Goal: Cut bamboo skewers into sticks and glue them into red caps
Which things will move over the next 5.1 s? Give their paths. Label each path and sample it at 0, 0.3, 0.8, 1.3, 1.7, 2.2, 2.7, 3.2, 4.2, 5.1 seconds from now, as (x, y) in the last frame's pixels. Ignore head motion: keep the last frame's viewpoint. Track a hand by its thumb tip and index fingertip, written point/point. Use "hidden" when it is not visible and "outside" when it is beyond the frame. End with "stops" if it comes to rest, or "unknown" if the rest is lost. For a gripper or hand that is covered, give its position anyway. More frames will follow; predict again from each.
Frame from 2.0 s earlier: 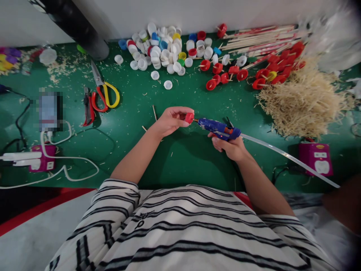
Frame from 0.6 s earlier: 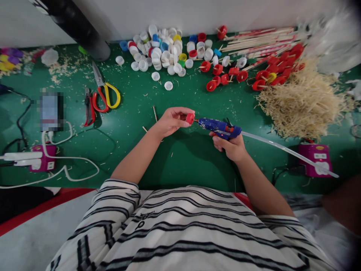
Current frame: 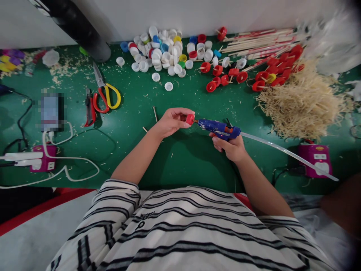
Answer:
left hand: (190, 128)/(191, 113) (190, 128)/(191, 114) (190, 128)/(192, 114) (185, 120)/(188, 109) (186, 121)/(190, 109) (187, 121)/(195, 111) (190, 122)/(196, 113) (190, 123)/(195, 113) (190, 124)/(195, 115) (188, 121)/(194, 112)

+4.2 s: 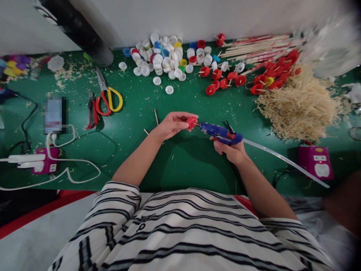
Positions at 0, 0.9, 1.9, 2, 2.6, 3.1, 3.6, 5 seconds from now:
blue hot glue gun: (221, 133) (221, 132) (221, 133) (221, 133) (221, 132) (240, 126) (219, 135) (207, 142)
right hand: (212, 142)/(211, 139) (213, 142)/(211, 139) (212, 143)/(210, 139) (212, 143)/(210, 139) (212, 142)/(210, 139) (230, 139)/(223, 135) (212, 145)/(214, 133) (209, 149)/(205, 139)

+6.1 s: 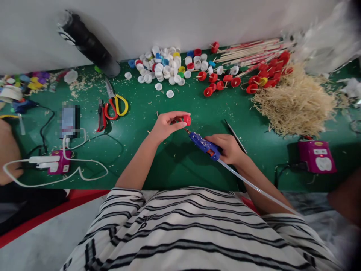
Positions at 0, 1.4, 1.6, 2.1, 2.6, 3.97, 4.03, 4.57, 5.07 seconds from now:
blue hot glue gun: (204, 145) (205, 144) (205, 144) (210, 143) (216, 139) (227, 143) (222, 144) (217, 132) (211, 106)
red bottle cap: (187, 120) (185, 121) (183, 118) (186, 122) (191, 128) (191, 133) stops
short bamboo stick: (157, 114) (157, 114) (157, 114) (157, 114) (157, 114) (157, 114) (157, 114) (168, 125) (190, 90)
left hand: (188, 125)/(190, 115) (183, 127)/(185, 115) (183, 126)/(184, 113) (186, 129)/(188, 117) (191, 135)/(193, 125) (152, 141)/(150, 134) (152, 140)/(151, 132) (164, 120)/(165, 122) (188, 94)/(183, 106)
right hand: (209, 151)/(201, 142) (209, 149)/(202, 139) (210, 150)/(202, 140) (211, 151)/(205, 139) (213, 150)/(211, 134) (219, 153)/(218, 144) (216, 153)/(215, 145) (214, 142)/(214, 133) (208, 116)/(208, 108)

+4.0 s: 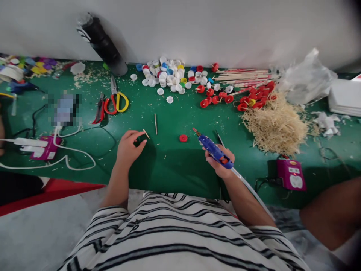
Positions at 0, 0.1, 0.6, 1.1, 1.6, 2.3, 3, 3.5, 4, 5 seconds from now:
blue hot glue gun: (214, 151) (210, 151) (207, 140) (205, 115) (202, 126) (202, 126) (208, 125) (211, 127) (216, 123) (215, 120)
short bamboo stick: (156, 124) (156, 124) (163, 124) (187, 102) (187, 109) (188, 106) (188, 106) (189, 110) stops
left hand: (145, 140)/(145, 133) (146, 139)/(146, 131) (160, 122)/(162, 124) (185, 102)/(180, 112) (187, 108)/(182, 118) (187, 107)/(182, 116) (186, 107)/(182, 116) (188, 110)/(185, 118) (188, 111)/(186, 117) (188, 111)/(188, 116)
right hand: (206, 159)/(206, 151) (203, 159)/(203, 151) (203, 148)/(204, 140) (202, 124)/(202, 118) (200, 131)/(199, 121) (201, 132)/(200, 123) (203, 131)/(202, 123) (203, 130)/(203, 126) stops

